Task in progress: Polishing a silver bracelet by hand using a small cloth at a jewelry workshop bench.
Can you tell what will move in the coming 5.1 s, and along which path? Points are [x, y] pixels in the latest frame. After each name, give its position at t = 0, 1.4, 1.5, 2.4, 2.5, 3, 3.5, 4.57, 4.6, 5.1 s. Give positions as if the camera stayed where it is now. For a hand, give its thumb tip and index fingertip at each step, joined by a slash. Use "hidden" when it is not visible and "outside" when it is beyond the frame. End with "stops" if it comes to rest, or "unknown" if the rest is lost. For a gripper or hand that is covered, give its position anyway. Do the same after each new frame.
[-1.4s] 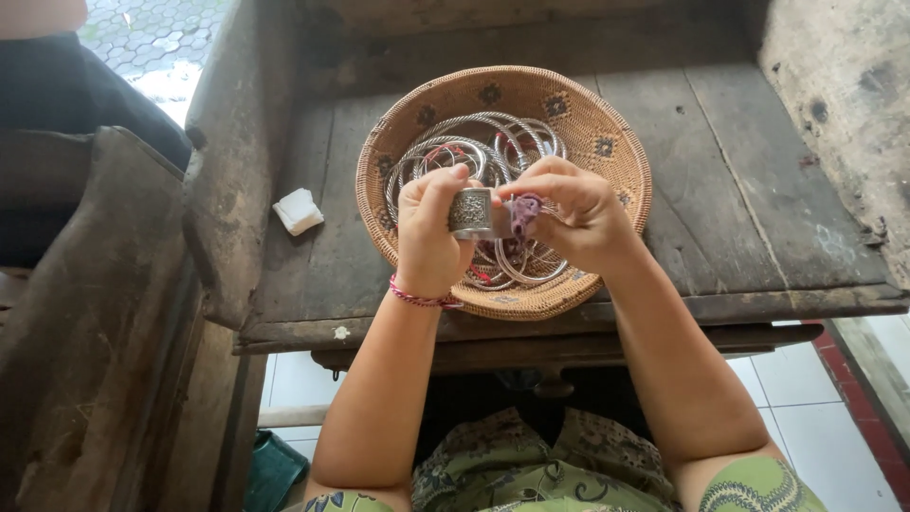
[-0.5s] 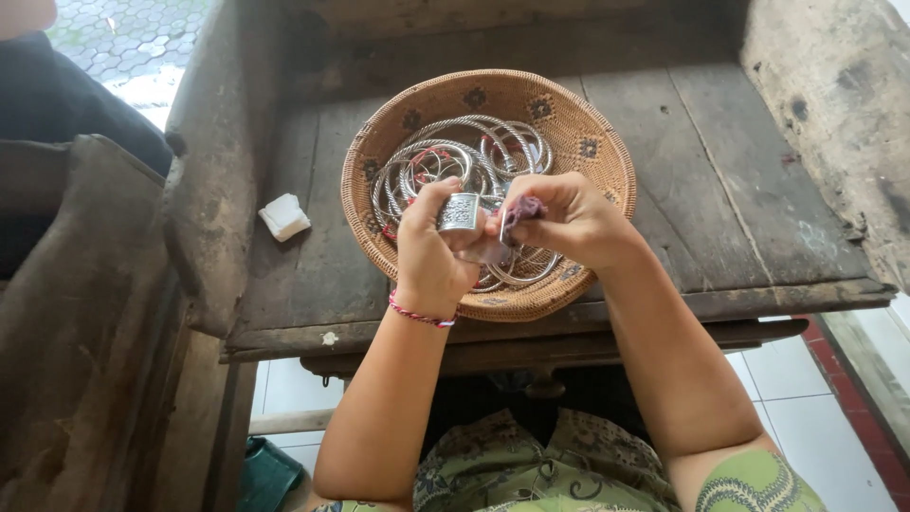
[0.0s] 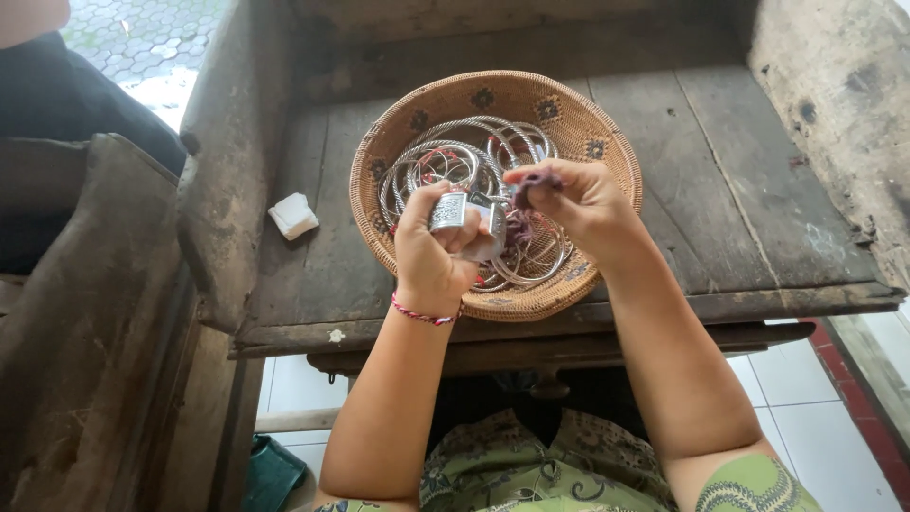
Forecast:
wide engraved silver cuff bracelet: [468, 222] [498, 219] [505, 217] [491, 209] [493, 205] [514, 161] [517, 163] [506, 162] [506, 162] [504, 178]
small purple polishing cloth: [533, 186] [523, 200] [525, 183] [536, 189] [520, 202] [566, 151] [549, 161] [532, 166] [532, 163] [534, 175]
left hand: [446, 174]/[450, 203] [485, 179]/[491, 232] [483, 179]/[488, 229] [441, 179]/[485, 200] [450, 176]/[502, 201] [519, 199]/[520, 141] [529, 201]/[541, 169] [513, 194]/[527, 167] [513, 194]/[528, 167] [494, 210]/[524, 192]
right hand: [531, 195]/[513, 198] [514, 215]/[505, 215] [516, 203]/[509, 187] [524, 200]/[530, 184] [503, 220]/[506, 192] [565, 152]/[563, 127] [547, 161]/[533, 186] [523, 167]/[525, 177] [525, 163]/[526, 175] [524, 177]/[517, 171]

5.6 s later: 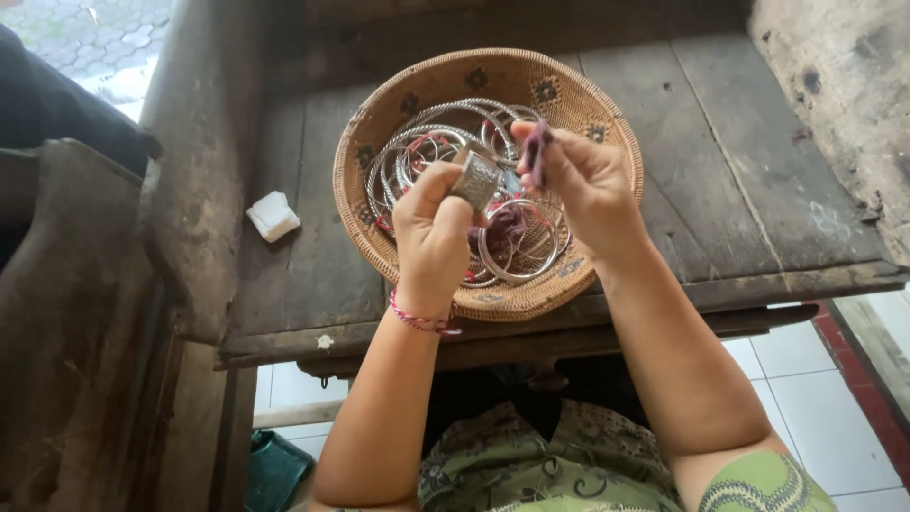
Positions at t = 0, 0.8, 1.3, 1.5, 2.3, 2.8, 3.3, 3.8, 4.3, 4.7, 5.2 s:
wide engraved silver cuff bracelet: [479, 176] [504, 163] [501, 149] [497, 153] [465, 217] [475, 228] [477, 235] [498, 154] [498, 141] [498, 150] [503, 158]
small purple polishing cloth: [536, 151] [537, 147] [518, 159] [523, 157] [499, 200] [503, 210] [510, 224] [542, 165] [528, 165] [531, 157] [531, 164]
left hand: [459, 213]/[487, 190] [504, 208]/[521, 194] [505, 201]/[522, 190] [507, 198]/[517, 186] [442, 200]/[446, 214] [456, 203]/[458, 219] [460, 207]/[462, 224] [516, 196]/[511, 174] [494, 188]/[503, 186] [496, 191]/[515, 178] [509, 194]/[517, 177]
right hand: [540, 146]/[516, 144] [536, 149]/[526, 150] [531, 156]/[527, 178] [524, 157]/[519, 175] [498, 207]/[490, 195] [497, 221]/[499, 227] [497, 240]/[501, 233] [526, 175]/[523, 173] [514, 175]/[509, 162] [520, 160]/[520, 179] [526, 164]/[511, 155]

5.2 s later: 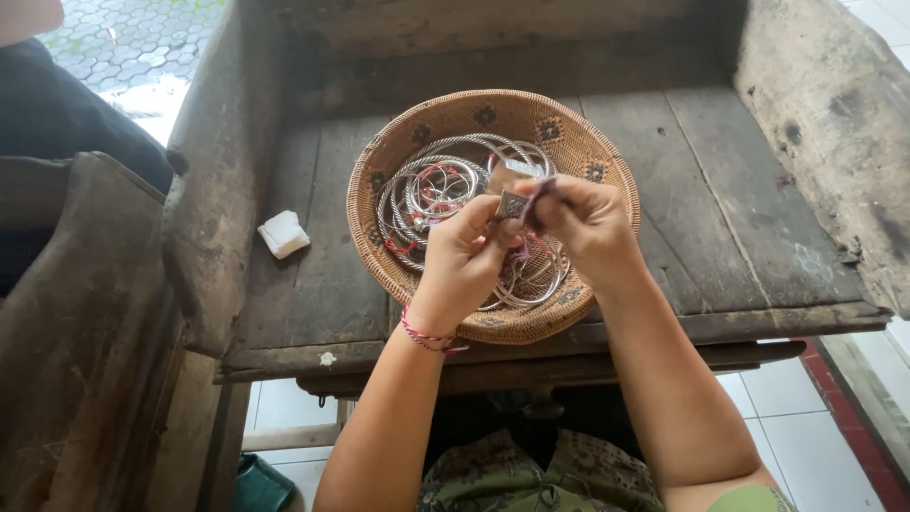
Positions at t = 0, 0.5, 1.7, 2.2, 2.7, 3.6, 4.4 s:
wide engraved silver cuff bracelet: [512, 192] [501, 185] [493, 182] [495, 183] [494, 179] [502, 194] [490, 180]
small purple polishing cloth: [537, 199] [533, 199] [517, 204] [517, 196] [537, 188] [530, 199] [520, 194]
left hand: [516, 225]/[524, 210] [508, 230]/[531, 217] [501, 224]/[519, 205] [506, 225]/[522, 221] [497, 212]/[508, 200] [511, 217]/[503, 242] [499, 215]/[504, 227]
right hand: [533, 198]/[520, 189] [524, 204]/[524, 210] [514, 209]/[512, 184] [513, 201]/[515, 189] [545, 178]/[529, 197] [529, 196]/[521, 208] [508, 199]/[519, 195]

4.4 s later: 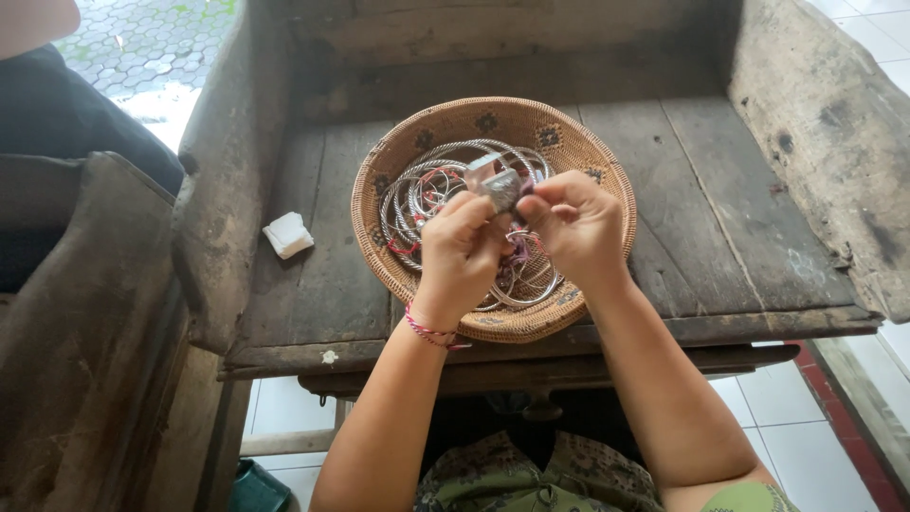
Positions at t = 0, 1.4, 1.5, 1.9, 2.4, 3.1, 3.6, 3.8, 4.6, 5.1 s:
wide engraved silver cuff bracelet: [495, 182] [514, 192] [510, 189] [506, 183] [505, 185] [506, 190] [503, 182] [510, 187] stops
small purple polishing cloth: [523, 196] [537, 188] [531, 187] [541, 188] [529, 190] [536, 197] [528, 203] [531, 192] [559, 180] [533, 198]
left hand: [503, 216]/[508, 228] [519, 225]/[523, 228] [511, 223]/[518, 225] [505, 222]/[520, 214] [506, 224]/[524, 225] [500, 224]/[516, 228] [503, 224]/[520, 222] [510, 226]/[525, 224] [497, 216]/[519, 210] [507, 227]/[529, 223]
right hand: [512, 201]/[522, 197] [535, 179]/[530, 196] [536, 183]/[527, 198] [535, 194]/[526, 207] [532, 189]/[528, 198] [531, 192]/[526, 204] [515, 207]/[520, 201] [530, 199]/[528, 211] [559, 179]/[551, 182] [532, 199]/[531, 211]

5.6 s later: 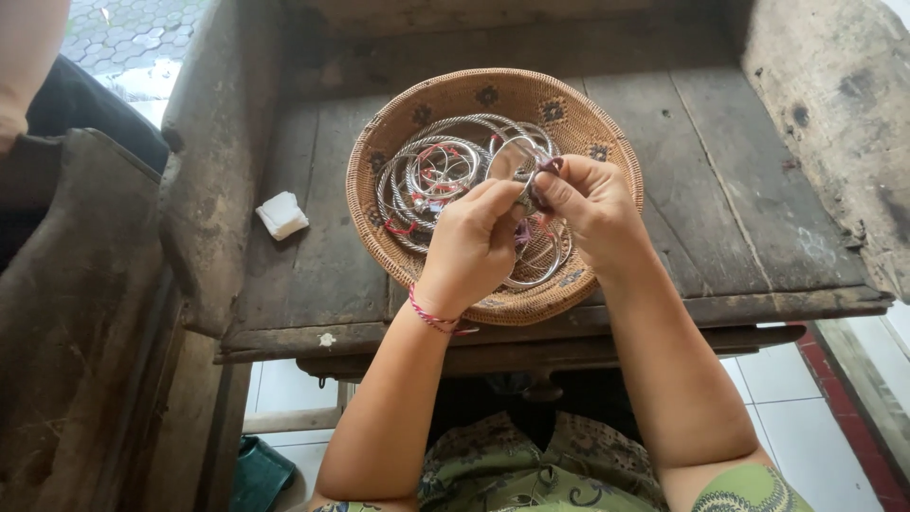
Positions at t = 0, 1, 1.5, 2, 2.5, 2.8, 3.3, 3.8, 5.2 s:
wide engraved silver cuff bracelet: [513, 169] [512, 169] [506, 169] [509, 165] [491, 157] [502, 162] [493, 167] [498, 173] [502, 179]
small purple polishing cloth: [546, 176] [543, 179] [539, 184] [551, 174] [572, 166] [538, 181] [537, 183] [537, 186] [528, 177]
left hand: [516, 207]/[532, 203] [510, 204]/[529, 206] [500, 200]/[519, 196] [508, 205]/[531, 200] [480, 191]/[497, 179] [501, 194]/[513, 184] [503, 196]/[510, 196] [506, 202]/[511, 203] [511, 210]/[521, 204]
right hand: [538, 172]/[538, 193] [530, 182]/[532, 201] [525, 181]/[527, 190] [523, 193]/[532, 193] [545, 172]/[552, 163] [514, 202]/[529, 155] [511, 199]/[513, 189] [517, 195]/[520, 188] [536, 173]/[521, 193]

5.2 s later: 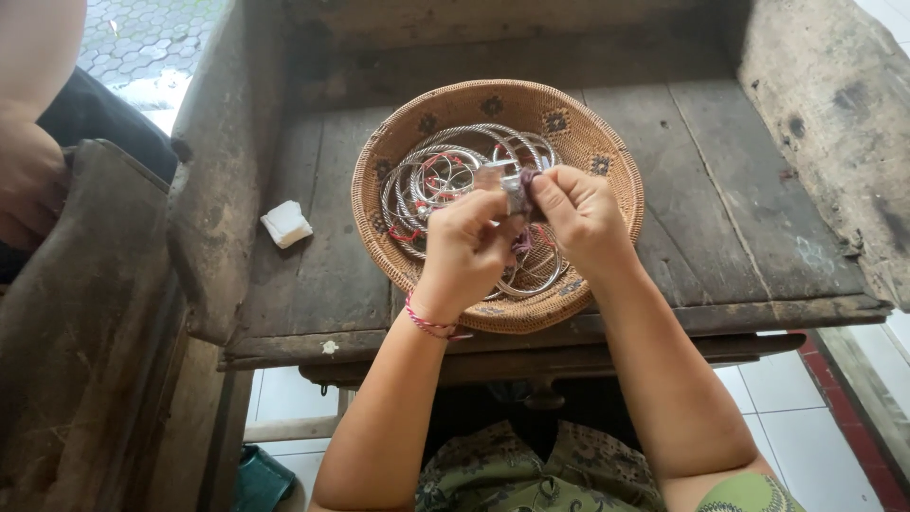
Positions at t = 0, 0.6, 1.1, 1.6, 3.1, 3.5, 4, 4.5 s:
wide engraved silver cuff bracelet: [505, 186] [520, 185] [512, 178] [502, 191] [493, 213] [493, 216] [518, 176] [517, 178]
small purple polishing cloth: [530, 185] [547, 168] [537, 194] [571, 177] [519, 217] [526, 219] [551, 178] [540, 196]
left hand: [513, 217]/[523, 211] [518, 218]/[528, 212] [507, 212]/[521, 206] [478, 212]/[496, 204] [473, 202]/[497, 192] [481, 206]/[502, 193] [514, 218]/[525, 218] [508, 216]/[521, 218]
right hand: [538, 180]/[523, 200] [556, 163]/[542, 162] [539, 181]/[523, 200] [587, 162]/[562, 177] [509, 222]/[504, 208] [517, 224]/[515, 221] [559, 177]/[549, 182] [531, 191]/[531, 198]

